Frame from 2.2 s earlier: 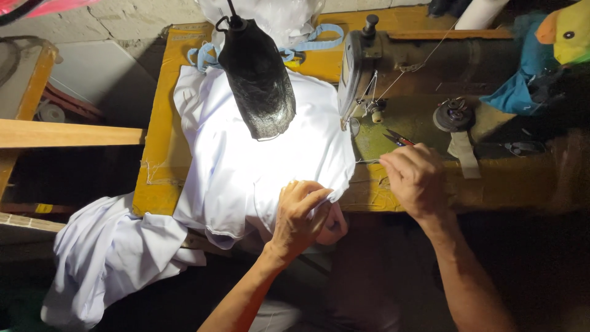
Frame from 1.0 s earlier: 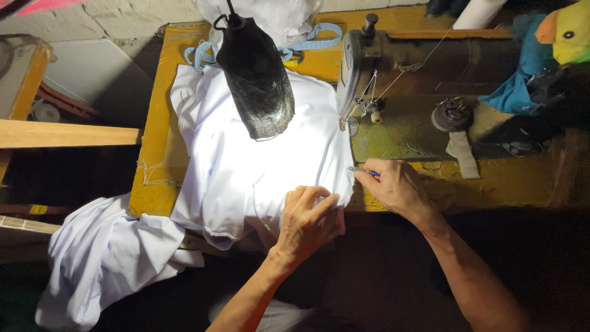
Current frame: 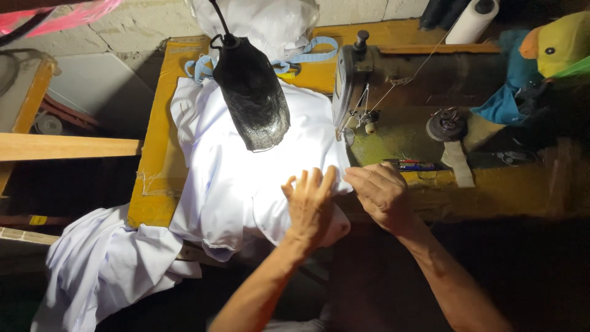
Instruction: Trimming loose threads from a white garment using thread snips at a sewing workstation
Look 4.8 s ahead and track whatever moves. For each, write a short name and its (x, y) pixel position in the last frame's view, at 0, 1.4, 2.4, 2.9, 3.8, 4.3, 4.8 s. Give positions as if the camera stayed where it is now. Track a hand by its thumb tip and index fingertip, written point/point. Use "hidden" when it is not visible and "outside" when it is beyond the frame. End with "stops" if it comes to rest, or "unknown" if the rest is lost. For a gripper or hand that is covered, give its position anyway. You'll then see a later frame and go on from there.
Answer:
left hand: (331, 206)/(330, 168) (318, 198)/(341, 168) (315, 170)/(338, 149) (318, 162)/(336, 144) (314, 154)/(332, 139) (320, 151)/(333, 137) (332, 153)/(328, 119)
right hand: (356, 182)/(344, 180) (359, 192)/(345, 186) (355, 172)/(343, 166) (352, 168)/(341, 160) (508, 158)/(520, 142) unknown

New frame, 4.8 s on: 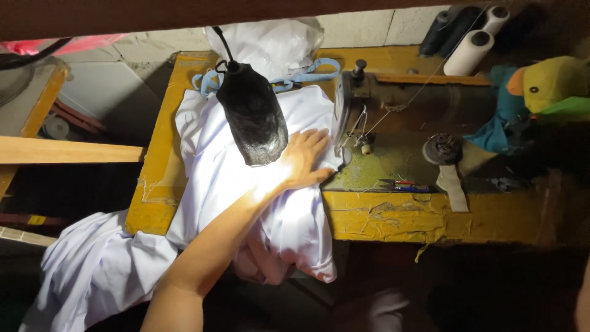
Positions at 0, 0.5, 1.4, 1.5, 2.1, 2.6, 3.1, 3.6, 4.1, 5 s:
white garment: (258, 183) (236, 187) (226, 187) (226, 187) (228, 186) (224, 186) (234, 187) stops
thread snips with blue and red handles: (405, 186) (405, 186) (323, 197) (323, 197) (334, 188) (338, 184) (312, 222) (329, 201) (317, 176) (324, 199)
left hand: (331, 175)/(329, 142) (303, 223)/(303, 181) (306, 226)/(306, 210) (306, 226)/(305, 210) (300, 218)/(300, 212) (302, 226)/(303, 220) (306, 176)/(307, 173) (304, 164)/(306, 166) (293, 159)/(296, 163) (292, 184)/(289, 181)
right hand: (503, 191)/(513, 165) (391, 197)/(394, 182) (321, 199)/(326, 200) (320, 197)/(325, 199) (329, 193)/(333, 184) (324, 188)/(330, 184) (306, 229)/(306, 213) (314, 202)/(320, 191) (310, 176)/(314, 174) (310, 197)/(313, 192)

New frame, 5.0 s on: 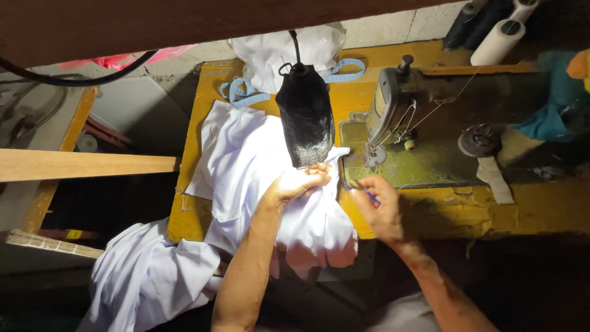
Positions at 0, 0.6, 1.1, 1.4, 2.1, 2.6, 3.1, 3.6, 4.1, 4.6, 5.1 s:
white garment: (269, 189) (268, 189) (267, 188) (267, 188) (275, 192) (291, 195) (289, 193) (285, 194) stops
thread snips with blue and red handles: (366, 193) (350, 180) (349, 181) (348, 182) (372, 202) (406, 182) (382, 180) (396, 186) (351, 180) (368, 190) (360, 185)
left hand: (330, 180)/(326, 177) (327, 177)/(320, 179) (326, 177)/(318, 179) (327, 175)/(318, 177) (319, 148)/(333, 150) (327, 137)/(338, 138) (346, 156)/(344, 147) (346, 149)/(342, 148) (346, 151)/(342, 148) (346, 169)/(341, 159) (346, 167)/(343, 154)
right hand: (352, 192)/(354, 186) (333, 179)/(335, 172) (332, 178)/(335, 172) (331, 182)/(337, 173) (357, 205)/(361, 213) (390, 175)/(392, 184) (367, 177)/(373, 171) (380, 173)/(378, 180) (350, 177)/(349, 174) (355, 192)/(364, 187) (350, 185)/(357, 181)

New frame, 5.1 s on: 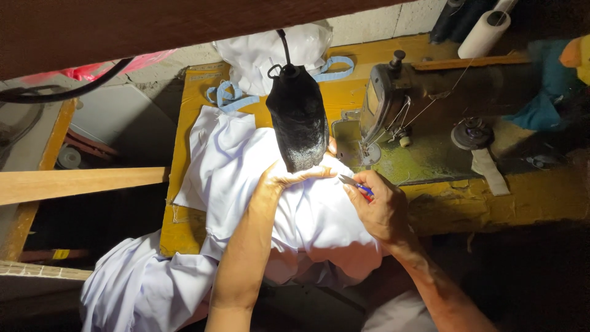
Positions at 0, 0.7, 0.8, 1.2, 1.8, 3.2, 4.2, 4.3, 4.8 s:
thread snips with blue and red handles: (358, 185) (391, 188) (388, 186) (387, 188) (376, 227) (401, 200) (367, 216) stops
left hand: (342, 169)/(338, 155) (342, 163)/(340, 139) (343, 154)/(335, 128) (343, 175)/(333, 178) (343, 192)/(340, 201) (341, 200)/(344, 206) (351, 206)/(352, 205) (351, 206)/(352, 206) (350, 205)/(352, 201)
right hand: (348, 186)/(355, 182) (368, 190)/(371, 188) (370, 189)/(372, 188) (376, 187)/(375, 185) (376, 233)/(374, 221) (380, 198)/(383, 200) (356, 215)/(361, 214) stops

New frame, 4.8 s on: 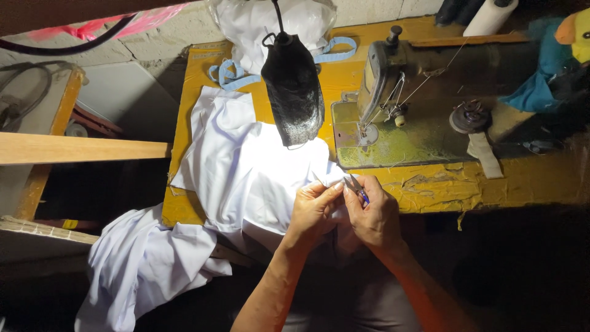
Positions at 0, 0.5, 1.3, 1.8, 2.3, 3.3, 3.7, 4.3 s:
right hand: (348, 189)/(353, 190) (350, 191)/(351, 192) (356, 190)/(358, 192) (352, 192)/(353, 195) (352, 189)/(350, 192) (350, 189)/(355, 198) (352, 190)/(354, 198) (355, 195)/(368, 185)

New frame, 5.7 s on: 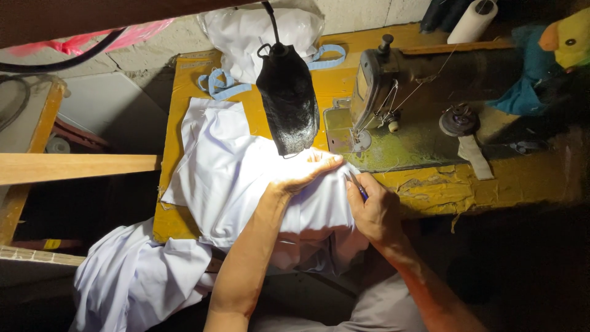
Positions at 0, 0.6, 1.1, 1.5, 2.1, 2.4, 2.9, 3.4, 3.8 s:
thread snips with blue and red handles: (359, 186) (358, 186) (356, 187) (356, 185) (356, 183) (358, 181) (358, 176) (373, 175) (372, 171)
right hand: (351, 184)/(354, 190) (351, 183)/(351, 188) (348, 182)/(349, 187) (349, 182)/(351, 188) (351, 181)/(351, 187) (353, 178)/(351, 182) (346, 179)/(350, 171) (360, 177)/(361, 177) (360, 170)/(368, 168)

